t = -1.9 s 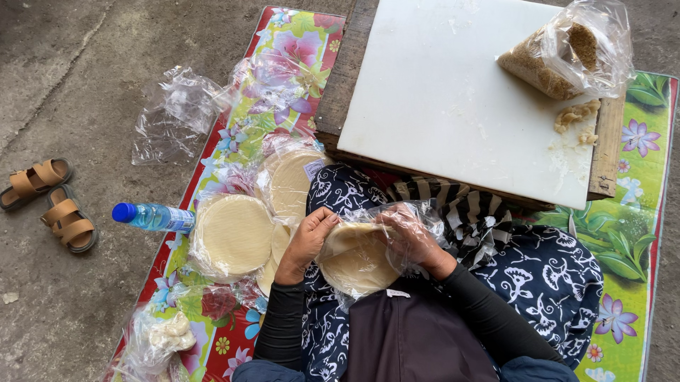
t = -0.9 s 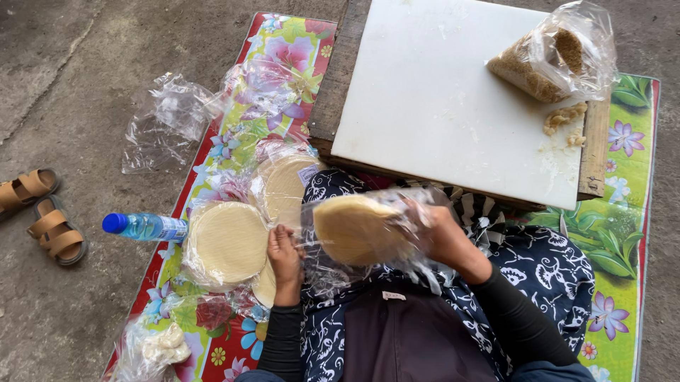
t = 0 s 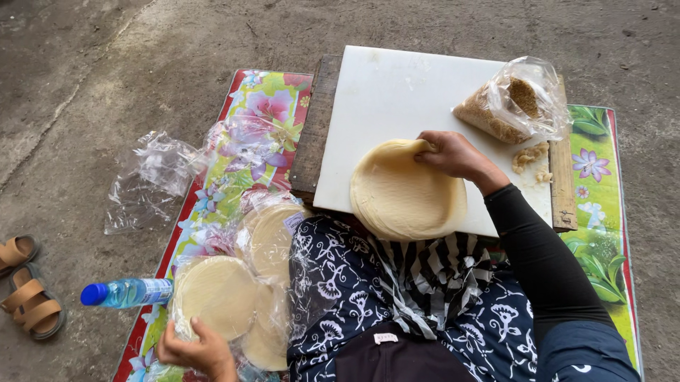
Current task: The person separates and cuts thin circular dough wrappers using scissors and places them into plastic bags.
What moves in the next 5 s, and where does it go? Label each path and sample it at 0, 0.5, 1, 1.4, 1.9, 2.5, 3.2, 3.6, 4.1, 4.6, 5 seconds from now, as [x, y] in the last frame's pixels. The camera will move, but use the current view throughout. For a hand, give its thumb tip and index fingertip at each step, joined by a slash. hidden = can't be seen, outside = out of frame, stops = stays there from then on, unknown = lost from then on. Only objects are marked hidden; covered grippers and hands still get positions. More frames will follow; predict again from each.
stack of round dough wrappers: [406, 191] [403, 164] [402, 165] [401, 169] [401, 161] [400, 156] [402, 149] stops
clear plastic wrapper bag: [255, 302] [263, 278] stops
left hand: [191, 318]/[171, 324] [360, 154]/[359, 143] [373, 154]/[367, 144] [391, 147]/[385, 127] [366, 134]/[364, 146] [369, 151]/[361, 140] [371, 153]/[365, 148] [379, 166]/[379, 159] [379, 183]/[382, 178] [381, 184]/[383, 177] [391, 181]/[385, 174]
right hand: [416, 159]/[414, 147] [405, 133]/[406, 109] [426, 145]/[432, 119] [433, 140]/[434, 130] [434, 129]/[445, 104] [416, 157]/[421, 151] [392, 193]/[394, 183] [402, 179]/[402, 172] [397, 195]/[396, 181] [399, 186]/[403, 181] [397, 187]/[400, 173]

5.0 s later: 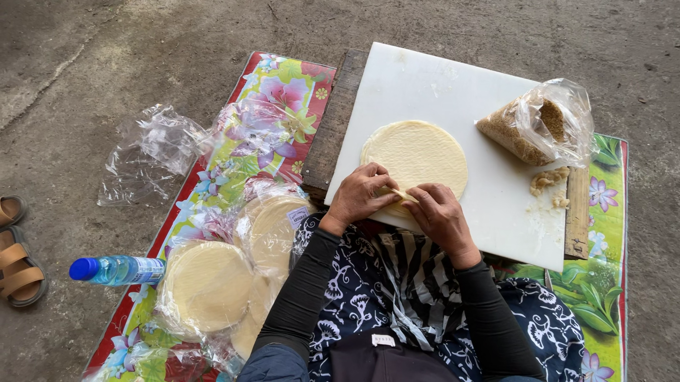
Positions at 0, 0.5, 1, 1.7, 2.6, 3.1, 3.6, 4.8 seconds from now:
left hand: [398, 196]/[393, 188] [391, 183]/[391, 175] [371, 172]/[372, 169] [372, 183]/[376, 181] [376, 197]/[381, 186] [383, 193]/[382, 184] [385, 191]/[384, 180] [388, 190]/[389, 185]
right hand: [405, 204]/[410, 191] [407, 203]/[406, 184] [407, 201]/[408, 189] [401, 204]/[397, 194] [394, 208]/[396, 191] [395, 206]/[397, 189] [401, 197]/[401, 184] [405, 200]/[399, 189]

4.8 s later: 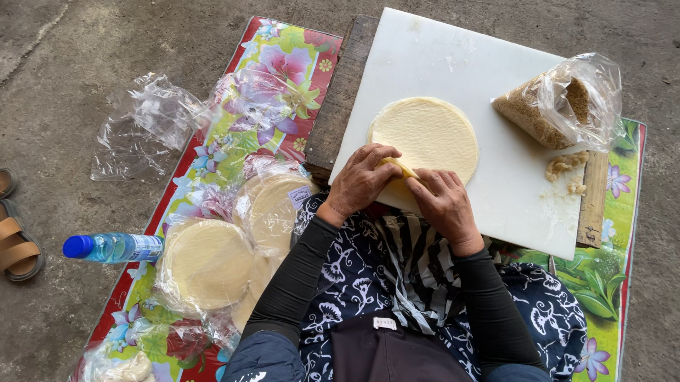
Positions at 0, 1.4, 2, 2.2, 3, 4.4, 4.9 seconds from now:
stack of round dough wrappers: [424, 143] [436, 163] [489, 233] [501, 266] [506, 284] [460, 274] [474, 272]
stack of round dough wrappers: hidden [472, 287] [472, 287] [472, 287] [429, 160] [342, 145] [342, 144]
left hand: [396, 177]/[398, 171] [428, 132]/[437, 127] [442, 219]/[444, 204] [451, 248]/[454, 229] [387, 140]/[369, 128] [413, 180]/[407, 144] [455, 248]/[455, 232]
right hand: [414, 188]/[408, 176] [460, 142]/[466, 134] [508, 211]/[509, 198] [528, 243]/[526, 226] [532, 287]/[536, 267] [488, 277]/[478, 259] [484, 259]/[486, 249]

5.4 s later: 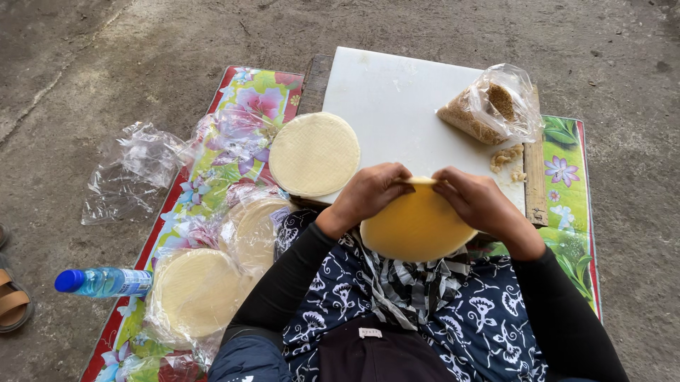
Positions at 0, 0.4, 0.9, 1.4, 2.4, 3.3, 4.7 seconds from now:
stack of round dough wrappers: [418, 220] [409, 192] [413, 181] [413, 178] stops
pink-handled scissors: hidden hidden hidden hidden hidden [551, 309] [595, 339]
left hand: [409, 188]/[406, 180] [401, 156]/[396, 152] [399, 150]/[392, 137] [398, 153]/[393, 138] [392, 147]/[386, 136] [395, 151]/[387, 133] [395, 222]/[399, 197]
right hand: [436, 189]/[436, 182] [417, 152]/[418, 148] [416, 141]/[418, 139] [443, 164]/[444, 142] [608, 299]/[611, 297] [545, 319]/[558, 319] [593, 355]/[609, 342]

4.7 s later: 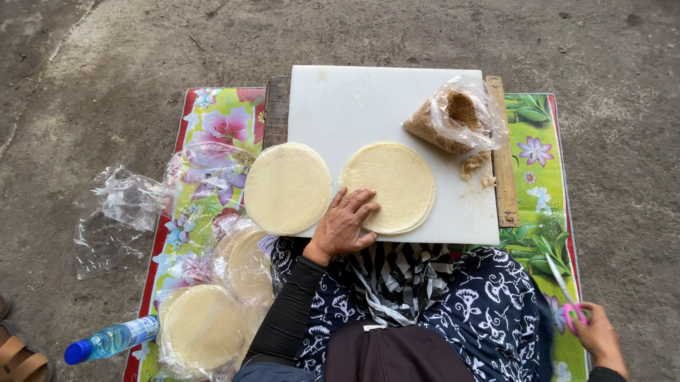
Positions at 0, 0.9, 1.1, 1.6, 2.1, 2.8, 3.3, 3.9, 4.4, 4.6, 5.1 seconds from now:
pink-handled scissors: [567, 296] [427, 305] [418, 298] [409, 280] [409, 276] [401, 274] stops
left hand: [374, 233]/[376, 207] [379, 230]/[375, 211] [379, 231]/[375, 211] [381, 238]/[378, 210] [378, 222]/[377, 207] [373, 208]/[385, 187] [375, 217]/[380, 208] [378, 233]/[386, 223] [380, 236]/[385, 228] stops
right hand: [565, 311]/[580, 297] [440, 331]/[419, 301] [429, 318]/[411, 296] [417, 294]/[398, 281] [418, 290]/[398, 275] [402, 292]/[393, 271] [390, 291]/[386, 269] [395, 295]/[394, 271] [393, 291]/[392, 271] [391, 287]/[389, 270] [390, 282]/[386, 276]

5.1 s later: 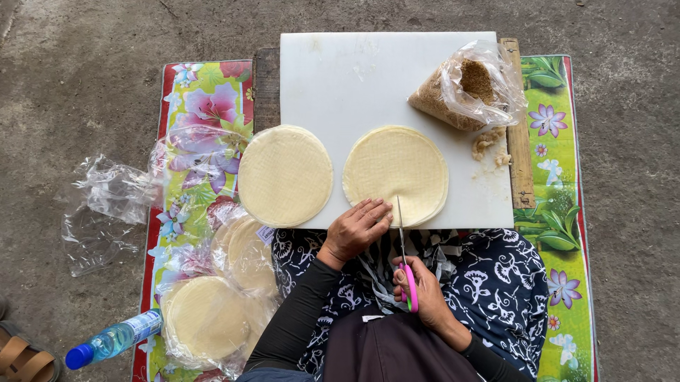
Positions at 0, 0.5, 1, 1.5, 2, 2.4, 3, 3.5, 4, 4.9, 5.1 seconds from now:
pink-handled scissors: [404, 261] [404, 260] [405, 258] [406, 257] [405, 250] [404, 245] [401, 242] [401, 240] [399, 232] [400, 225] [401, 225]
left hand: [384, 222]/[388, 217] [384, 223]/[388, 216] [384, 220]/[389, 213] [381, 210]/[390, 186] [376, 209]/[390, 190] [385, 220]/[388, 191] [386, 146]/[377, 122] stops
right hand: [397, 271]/[392, 263] [395, 269]/[392, 267] [394, 269]/[393, 269] [397, 268]/[393, 263] [397, 257]/[393, 251] [395, 252]/[391, 250] [392, 252]/[388, 250] [390, 249]/[390, 252] [390, 239]/[391, 247] [387, 231]/[391, 242] [386, 231]/[392, 244]

